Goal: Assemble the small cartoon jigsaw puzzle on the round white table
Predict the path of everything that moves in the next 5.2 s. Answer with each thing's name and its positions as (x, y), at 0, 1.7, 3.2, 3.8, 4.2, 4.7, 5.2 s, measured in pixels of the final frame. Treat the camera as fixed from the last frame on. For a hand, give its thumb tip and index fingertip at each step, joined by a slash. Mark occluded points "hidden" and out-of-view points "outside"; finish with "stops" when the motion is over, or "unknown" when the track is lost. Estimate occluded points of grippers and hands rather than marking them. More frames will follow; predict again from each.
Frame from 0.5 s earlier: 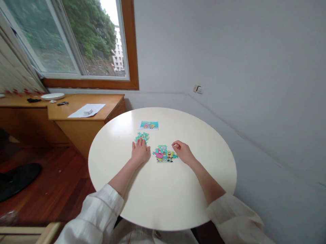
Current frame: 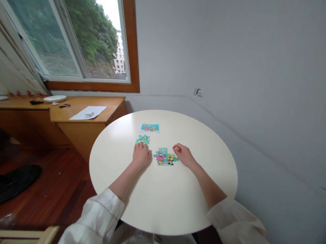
turquoise jigsaw piece: hidden (141, 144) (146, 142) (149, 143) stops
left hand: (150, 151)/(146, 146) (139, 147)/(143, 145) (146, 141)/(148, 141) (151, 143)/(150, 141) (153, 144)/(151, 142) (152, 145)/(151, 142) (152, 147)/(149, 145)

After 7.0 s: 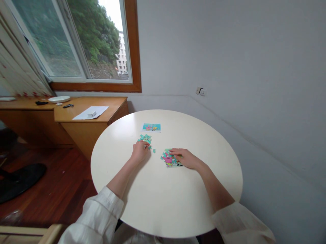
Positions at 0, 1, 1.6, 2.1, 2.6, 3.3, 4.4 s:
pale green jigsaw piece: hidden hidden (149, 137) (150, 132) (171, 144) (170, 148) (170, 148)
left hand: (146, 147)/(150, 146) (149, 140)/(150, 140) (149, 139)/(150, 141) (150, 134)/(152, 136) (169, 144)/(171, 146) (167, 149)/(168, 149) (167, 149)/(168, 150)
right hand: (174, 156)/(168, 155) (175, 153)/(169, 152) (175, 153)/(169, 152) (175, 151)/(170, 151) (173, 144)/(168, 145) (171, 147)/(171, 147) (171, 147)/(172, 150)

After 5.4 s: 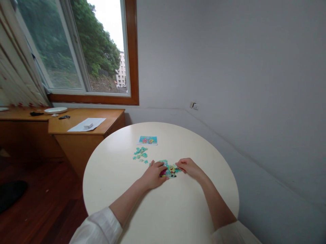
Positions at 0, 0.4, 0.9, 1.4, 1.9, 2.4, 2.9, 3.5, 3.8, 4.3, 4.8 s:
left hand: (168, 179)/(169, 169) (167, 177)/(167, 168) (167, 177)/(167, 168) (167, 177)/(167, 167) (167, 177)/(167, 168) (167, 176)/(167, 168) (170, 176)/(171, 167) (145, 160)/(148, 161) (143, 159)/(146, 160) (137, 156)/(141, 153) (144, 161)/(145, 155)
right hand: (175, 163)/(180, 169) (176, 168)/(179, 172) (176, 169)/(179, 173) (177, 170)/(180, 174) (177, 171)/(181, 174) (179, 160)/(185, 167) (182, 155)/(180, 159) (181, 160)/(177, 162) (179, 161)/(176, 163) (175, 161)/(173, 162) (165, 167)/(164, 159)

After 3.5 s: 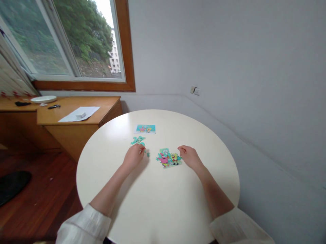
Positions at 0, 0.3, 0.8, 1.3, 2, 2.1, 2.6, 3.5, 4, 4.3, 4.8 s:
turquoise jigsaw piece: hidden hidden hidden hidden hidden hidden hidden (134, 146) (135, 145) (135, 145) (140, 143)
left hand: (142, 150)/(146, 151) (140, 149)/(144, 150) (133, 146)/(138, 142) (141, 150)/(142, 145) (140, 149)/(143, 147) (138, 147)/(141, 145) (138, 146)/(138, 140) (133, 147)/(138, 145) (133, 147)/(137, 143) (132, 146)/(137, 143) (141, 144)/(140, 142)
right hand: (180, 149)/(176, 150) (179, 150)/(176, 152) (174, 150)/(172, 151) (164, 156)/(163, 148) (164, 157)/(163, 150) unknown

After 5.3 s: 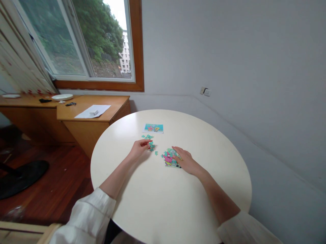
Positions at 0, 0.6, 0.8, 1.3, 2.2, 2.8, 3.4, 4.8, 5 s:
turquoise jigsaw piece: (151, 144) (153, 146) (153, 147) (149, 144) (139, 146) hidden hidden hidden hidden
green jigsaw piece: hidden hidden hidden hidden (144, 147) (144, 147) (144, 146) (149, 145) (151, 146)
left hand: (152, 146)/(152, 142) (154, 148)/(154, 145) (154, 148)/(153, 145) (151, 143)/(150, 145) (140, 149)/(139, 149) (144, 148)/(142, 145) (143, 149)/(145, 146) (148, 145)/(150, 145) (150, 146)/(151, 146)

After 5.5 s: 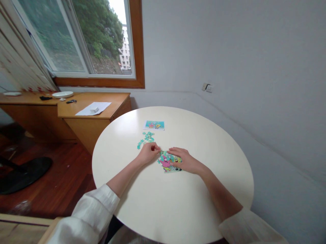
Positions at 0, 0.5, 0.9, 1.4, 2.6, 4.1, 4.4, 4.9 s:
left hand: (160, 150)/(159, 152) (160, 150)/(159, 152) (161, 150)/(159, 153) (160, 152)/(159, 153) (159, 151)/(160, 154) (159, 154)/(164, 155) (142, 143)/(149, 139) (143, 144)/(149, 142)
right hand: (170, 163)/(166, 152) (170, 163)/(166, 153) (170, 163)/(166, 153) (170, 164)/(166, 152) (170, 164)/(166, 152) (172, 155)/(167, 149) stops

